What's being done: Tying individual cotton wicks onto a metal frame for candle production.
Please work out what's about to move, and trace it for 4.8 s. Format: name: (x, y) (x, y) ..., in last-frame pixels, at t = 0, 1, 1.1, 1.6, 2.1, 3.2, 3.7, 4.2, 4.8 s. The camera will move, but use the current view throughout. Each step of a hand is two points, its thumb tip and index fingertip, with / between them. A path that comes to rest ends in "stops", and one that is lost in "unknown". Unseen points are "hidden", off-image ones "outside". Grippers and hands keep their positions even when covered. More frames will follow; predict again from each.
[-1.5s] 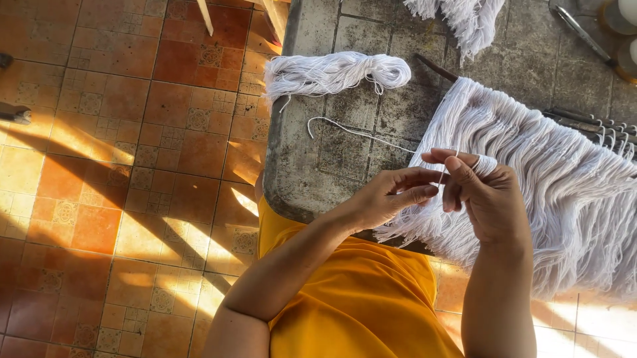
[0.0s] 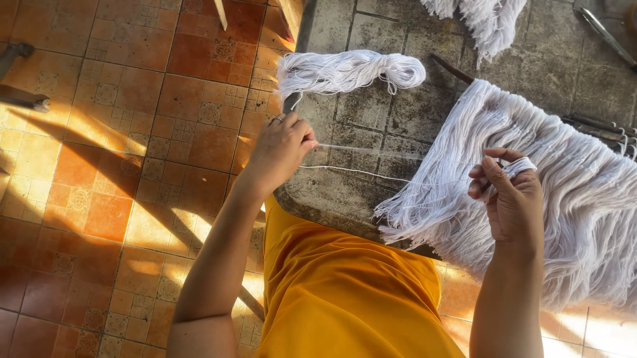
coiled bunch of white cotton wicks: (519, 167) (462, 180) (536, 189) (438, 177) (529, 148) (457, 173) (580, 160) (451, 141) (471, 169)
single white cotton wick: (368, 151) (365, 174) (372, 161) (389, 178) (414, 146) (411, 170) (418, 135) (381, 148) (342, 197)
left hand: (316, 144)/(307, 144) (333, 164)/(326, 164) (319, 155)/(310, 141) (386, 180)/(367, 178) (367, 167)/(382, 178) (420, 164)/(416, 163) (320, 127)/(321, 134) (359, 160)/(365, 161) (398, 185)/(397, 171)
right hand: (486, 162)/(487, 155) (407, 171)/(407, 160) (509, 174)/(506, 168) (387, 189)/(388, 182) (469, 130)/(471, 137) (402, 179)/(410, 177) (533, 138)/(541, 151) (395, 145)/(394, 139) (414, 190)/(413, 177)

